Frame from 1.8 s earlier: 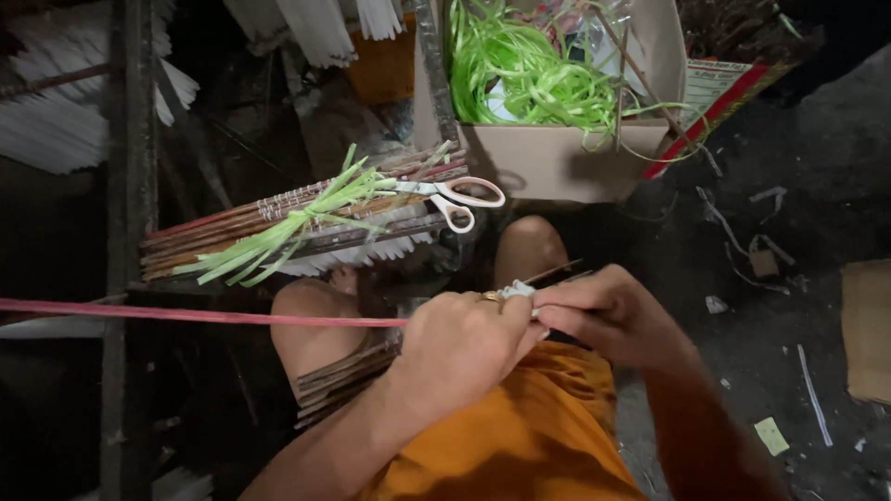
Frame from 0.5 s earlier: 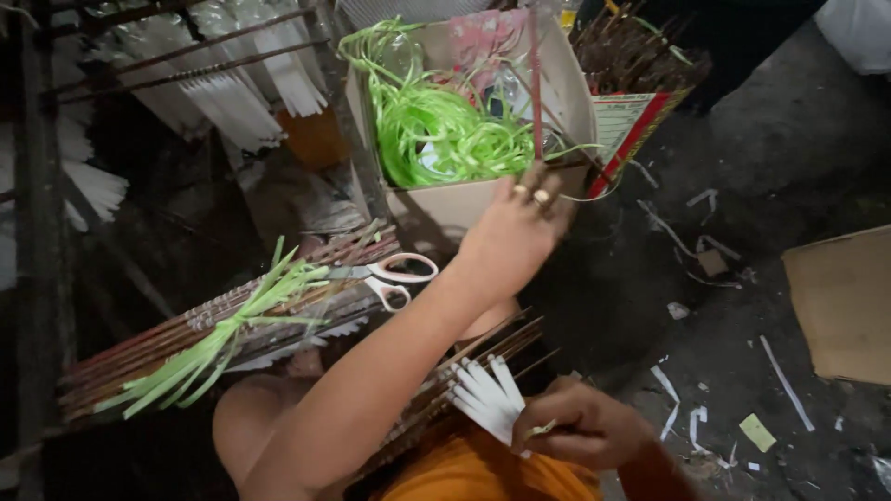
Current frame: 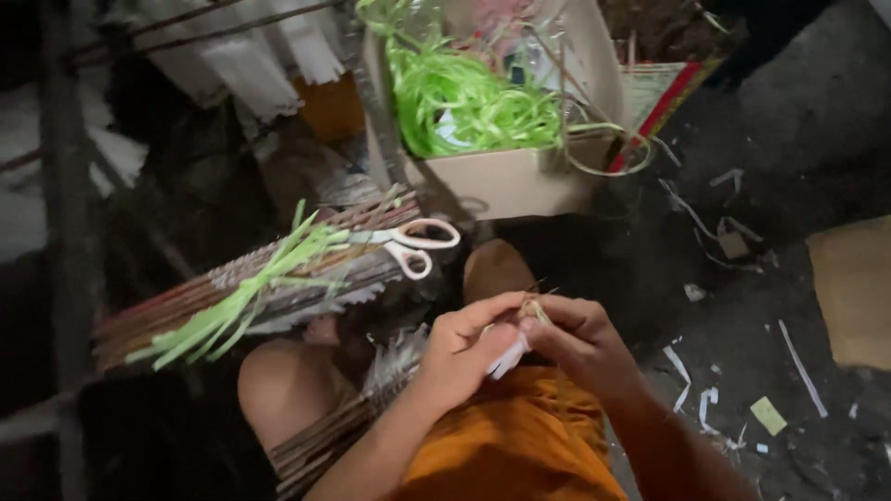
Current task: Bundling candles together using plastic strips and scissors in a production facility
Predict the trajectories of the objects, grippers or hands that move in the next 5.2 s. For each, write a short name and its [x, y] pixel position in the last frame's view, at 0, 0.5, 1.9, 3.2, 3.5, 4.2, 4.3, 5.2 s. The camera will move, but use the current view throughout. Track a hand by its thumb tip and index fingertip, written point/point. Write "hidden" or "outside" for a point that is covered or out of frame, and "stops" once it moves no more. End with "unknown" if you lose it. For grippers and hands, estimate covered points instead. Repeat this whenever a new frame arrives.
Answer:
bundle of white candles tied with a plastic strip: [507, 351] [492, 356] hidden [506, 389] [504, 386] [524, 357] [517, 359] [475, 375]
left hand: [512, 323]/[525, 300] [493, 314]/[508, 312] [535, 330]/[539, 334] [498, 346]/[504, 342] [497, 345]/[504, 332] [507, 340]/[498, 355] unknown
right hand: [523, 324]/[516, 338] [578, 312]/[584, 307] [570, 324]/[552, 320] [508, 366]/[512, 367] [510, 354]/[522, 384] [537, 311]/[529, 319] [546, 338]/[529, 326] [519, 358]/[526, 312]

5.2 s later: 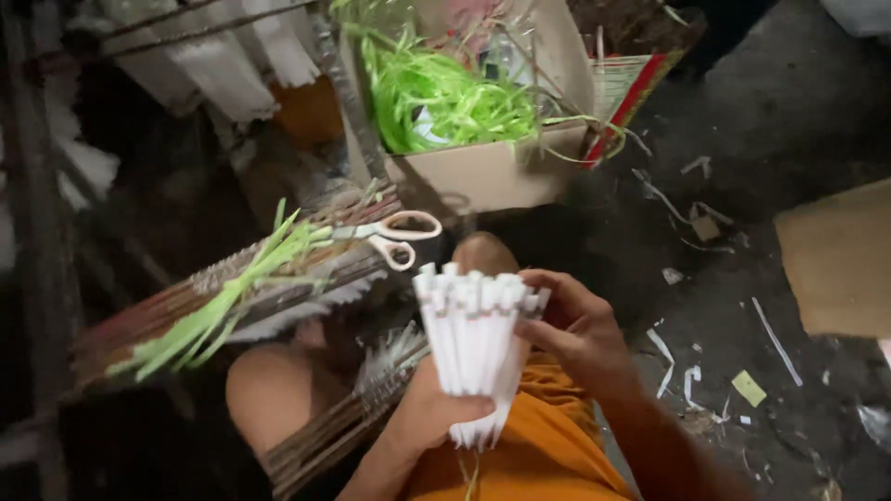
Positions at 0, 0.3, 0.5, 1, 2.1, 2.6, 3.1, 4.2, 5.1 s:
bundle of white candles tied with a plastic strip: [476, 348] [457, 319] [503, 279] [435, 329] [451, 337] [450, 340] [451, 343] [451, 352] [430, 359]
right hand: [518, 324]/[521, 280] [501, 328]/[488, 288] [538, 301]/[524, 265] [489, 318]/[493, 289] [497, 314]/[496, 269] [503, 316]/[498, 255] [494, 317]/[495, 277] [457, 336]/[441, 295] [402, 358]/[389, 312]

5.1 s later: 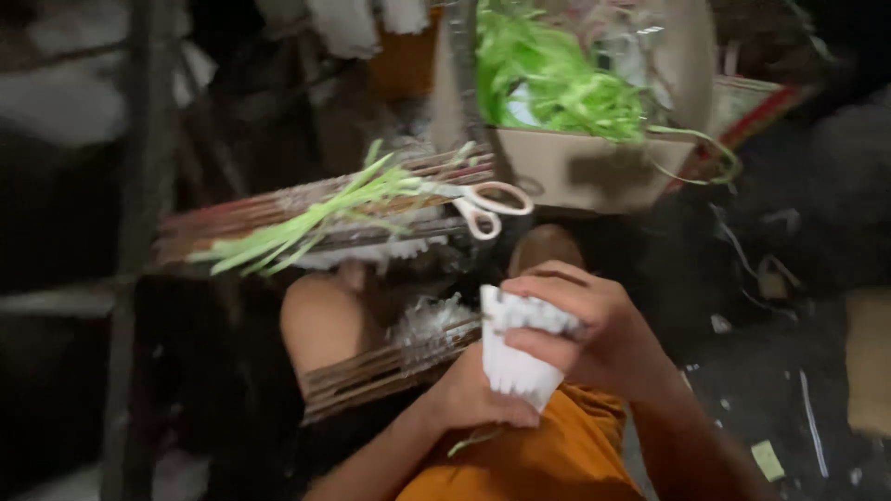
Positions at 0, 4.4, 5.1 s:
bundle of white candles tied with a plastic strip: [526, 348] [193, 437] outside
pair of red and brown sticks: hidden [579, 127] [228, 409]
left hand: [539, 414]/[551, 339] [103, 447]/[90, 411] outside/[108, 463]
right hand: [507, 340]/[506, 290] [568, 348]/[572, 355] [426, 358]/[418, 357]

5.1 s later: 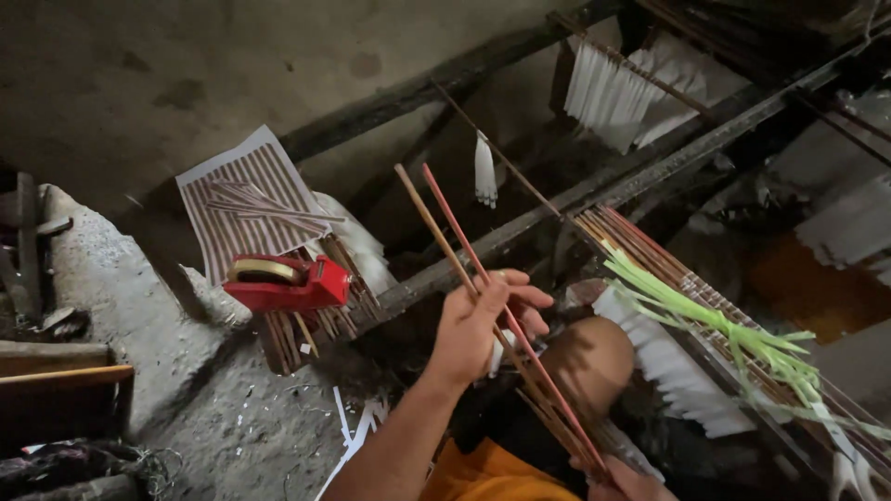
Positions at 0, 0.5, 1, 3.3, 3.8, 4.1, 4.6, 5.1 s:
bundle of white candles tied with a plastic strip: [498, 351] [489, 302] [466, 308] [427, 216] [431, 218] [433, 219] [431, 213] [428, 207]
pair of red and brown sticks: [501, 313] [528, 341] [570, 385] [415, 179] [412, 174] [412, 173] [427, 185] [445, 198]
left hand: [501, 278]/[527, 280] [475, 262]/[479, 266] [459, 245]/[473, 255] [410, 161]/[417, 164] [409, 160]/[414, 171] [412, 159]/[414, 172] [408, 169]/[418, 160] [619, 428]/[610, 410]

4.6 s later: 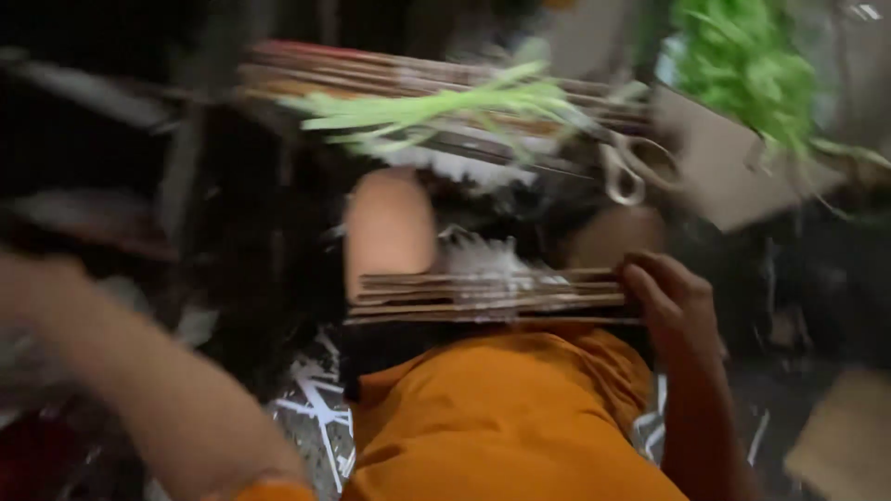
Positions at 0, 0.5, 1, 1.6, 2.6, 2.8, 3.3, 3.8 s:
pair of red and brown sticks: outside [15, 237] stops
wooden stick with hanging white candles: [480, 280] [480, 280] [480, 280] [480, 280] [484, 265] [474, 263] [427, 239] [297, 220]
pale green plastic strip: hidden hidden [602, 108] [555, 173] [549, 243] [543, 237] [528, 234] [567, 244]
left hand: outside [464, 286]/[448, 280] [467, 269]/[462, 260] [549, 237]/[549, 211] [485, 305]/[489, 295] [480, 310]/[484, 303] [497, 277]/[504, 250] [259, 286]/[274, 310]
right hand: [629, 272]/[621, 265] [581, 272]/[578, 266] [567, 270]/[570, 255] [556, 243]/[546, 226] [565, 250]/[558, 238] [555, 249]/[547, 238] [554, 269]/[544, 256] [594, 245]/[588, 210]

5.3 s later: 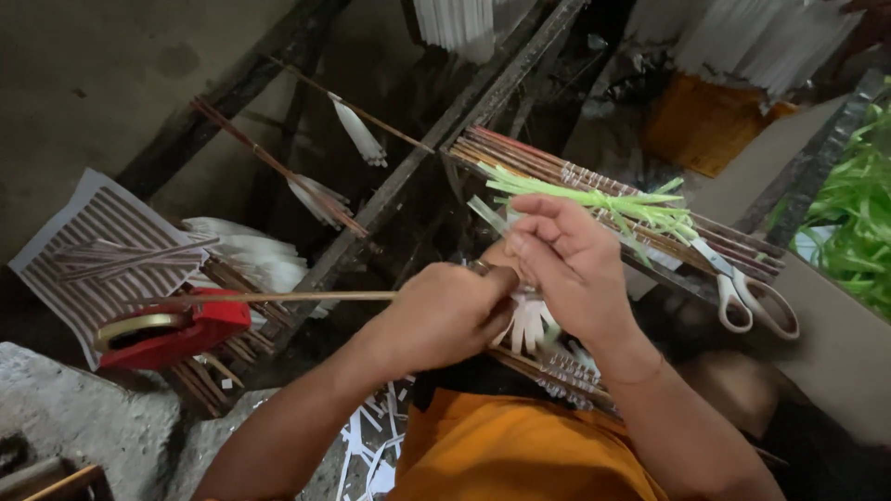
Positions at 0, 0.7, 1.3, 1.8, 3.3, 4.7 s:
wooden stick with hanging white candles: [526, 315] [504, 305] [512, 311] [519, 313] [512, 312] [518, 317]
pale green plastic strip: [493, 220] [537, 263] [546, 286] [538, 288] [518, 282] [528, 289]
left hand: [510, 309]/[508, 292] [508, 285]/[521, 247] [515, 297]/[542, 278] [505, 316]/[524, 300] [509, 293]/[473, 302] [484, 307]/[479, 290]
right hand: [517, 238]/[517, 200] [562, 282]/[569, 250] [558, 282]/[550, 283] [534, 274]/[535, 264] [525, 290]/[529, 285] [533, 293]/[536, 290]

